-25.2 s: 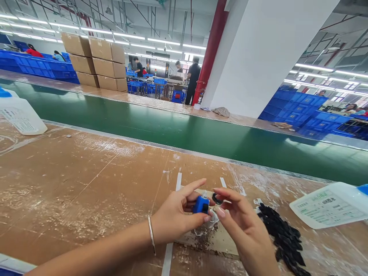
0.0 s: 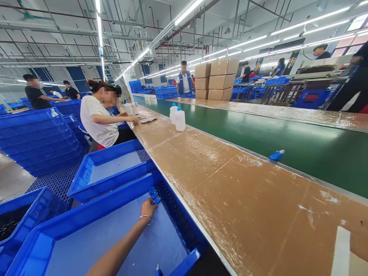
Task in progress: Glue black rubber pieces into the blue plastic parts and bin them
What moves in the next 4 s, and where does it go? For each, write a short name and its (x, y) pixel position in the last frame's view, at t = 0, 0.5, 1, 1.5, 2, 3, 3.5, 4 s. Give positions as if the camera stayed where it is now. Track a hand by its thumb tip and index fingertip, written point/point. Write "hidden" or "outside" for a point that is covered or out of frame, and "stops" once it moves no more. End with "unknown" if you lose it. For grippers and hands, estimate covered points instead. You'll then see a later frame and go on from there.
blue plastic part: (276, 156) (276, 156) (276, 156) (293, 143) (292, 155) (290, 193) (294, 199) (303, 208)

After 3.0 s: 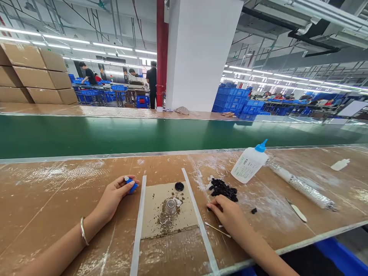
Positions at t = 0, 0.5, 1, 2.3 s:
blue plastic part: (132, 186) (135, 188) (139, 190) (155, 203)
black rubber piece: (218, 207) (211, 211) hidden (170, 204)
left hand: (135, 181)/(134, 177) (138, 184)/(136, 182) (138, 187)/(141, 183) (148, 199)/(150, 189)
right hand: (210, 203)/(211, 209) (221, 213)/(209, 212) (224, 215)/(210, 216) (175, 207)/(169, 194)

